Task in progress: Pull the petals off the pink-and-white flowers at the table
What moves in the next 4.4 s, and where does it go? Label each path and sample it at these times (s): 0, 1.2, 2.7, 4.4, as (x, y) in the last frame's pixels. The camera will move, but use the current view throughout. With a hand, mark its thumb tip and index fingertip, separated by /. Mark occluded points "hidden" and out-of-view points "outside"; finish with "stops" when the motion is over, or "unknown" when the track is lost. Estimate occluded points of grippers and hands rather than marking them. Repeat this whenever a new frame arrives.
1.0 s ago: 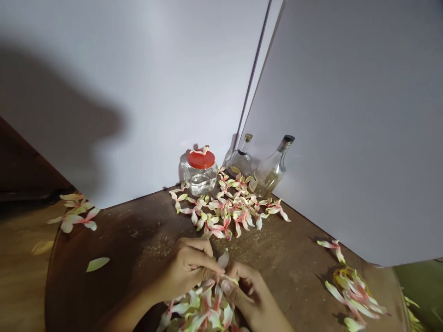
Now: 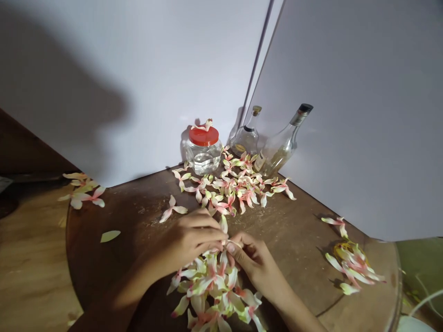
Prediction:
pink-and-white flower: (225, 238) (233, 226) (230, 234) (222, 236)
left hand: (219, 239)/(227, 236) (198, 235)/(201, 223) (222, 238)/(230, 229) (216, 231)/(217, 235)
right hand: (227, 247)/(231, 260) (240, 234)/(233, 247) (232, 244)/(229, 253) unknown

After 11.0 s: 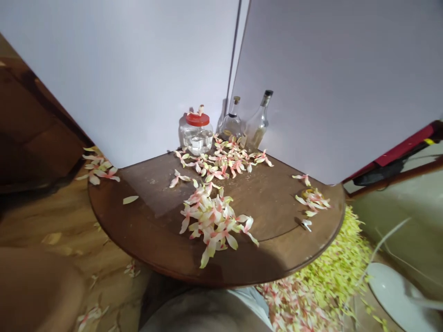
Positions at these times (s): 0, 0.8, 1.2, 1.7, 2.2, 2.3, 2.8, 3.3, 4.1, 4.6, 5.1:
pink-and-white flower: hidden hidden hidden (217, 176) (217, 177) (218, 177) (217, 176) (226, 175) (219, 179) (214, 179) hidden
pink-and-white flower: hidden hidden hidden hidden hidden hidden hidden (201, 174) hidden hidden (200, 183)

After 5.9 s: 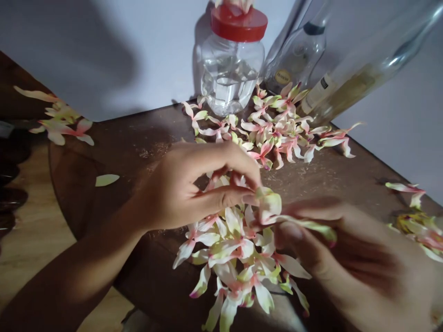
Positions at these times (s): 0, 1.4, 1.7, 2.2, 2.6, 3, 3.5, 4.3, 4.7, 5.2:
pink-and-white flower: (271, 212) (132, 207) stops
pink-and-white flower: hidden hidden hidden hidden hidden hidden hidden (264, 208) (266, 198) (260, 182)
left hand: (261, 208)/(257, 189) (209, 168)/(219, 163) (212, 176)/(214, 186) (217, 154)/(218, 157) (236, 161)/(241, 165) (211, 143)/(217, 139) (182, 151)/(181, 157) (256, 202)/(270, 207) (253, 185)/(268, 192) (244, 175)/(260, 173)
right hand: (277, 240)/(276, 234) (314, 207)/(303, 208) (246, 205)/(235, 189) (259, 197)/(249, 186) (248, 205)/(241, 210) (280, 207)/(267, 215) (283, 196)/(273, 188) (258, 223)/(262, 238) (281, 226)/(284, 255) (287, 217)/(267, 189)

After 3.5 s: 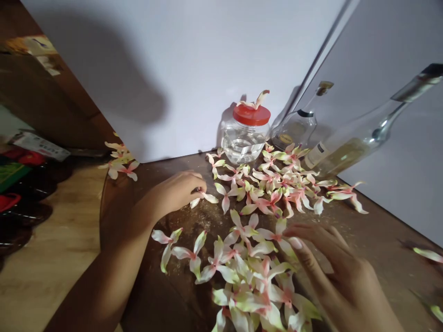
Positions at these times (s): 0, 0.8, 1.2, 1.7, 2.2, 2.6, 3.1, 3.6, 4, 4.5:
pink-and-white flower: hidden (273, 256) (273, 247) (269, 231) (280, 259) (276, 260) (272, 269) (279, 279) (265, 254) (267, 233)
left hand: (202, 191)/(201, 196) (266, 249)/(277, 255) (263, 233)/(275, 241) (256, 224)/(268, 225) (264, 251)/(288, 261) (266, 250)/(279, 260) (259, 256)/(283, 271) (265, 275)/(290, 293) (251, 225)/(258, 235) (253, 224)/(265, 220)
right hand: (291, 246)/(282, 237) (269, 271)/(273, 289) (287, 275)/(293, 308) (294, 268)/(276, 238) (282, 275)/(290, 310) (281, 279)/(304, 314) (272, 288)/(274, 304) (271, 310)/(279, 308) (296, 310)/(301, 317) (299, 272)/(276, 242)

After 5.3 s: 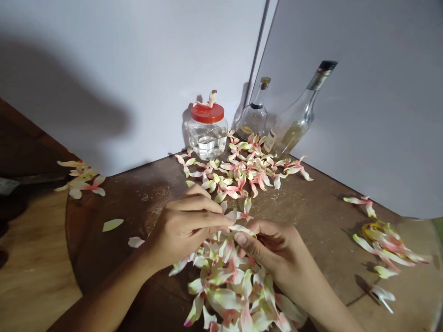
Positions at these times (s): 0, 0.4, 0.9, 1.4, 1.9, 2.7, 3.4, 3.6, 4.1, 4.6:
pink-and-white flower: (237, 228) (237, 227) (235, 241) (238, 243) (240, 243) (242, 240) (239, 260) (241, 264) (230, 238) (216, 233)
left hand: (225, 222)/(237, 224) (223, 226)/(238, 223) (225, 239)/(235, 241) (227, 237)/(240, 247) (233, 241)/(245, 247) (233, 244)/(235, 254) (226, 251)/(220, 273) (231, 260)/(220, 273) (225, 242)/(231, 252) (196, 225)/(180, 231)
right hand: (234, 238)/(244, 255) (235, 238)/(226, 238) (232, 253)/(241, 264) (231, 264)/(248, 270) (234, 268)/(256, 272) (241, 246)/(225, 254) (246, 276)/(228, 275) (248, 281)/(225, 278) (233, 260)/(218, 251) (246, 259)/(240, 264)

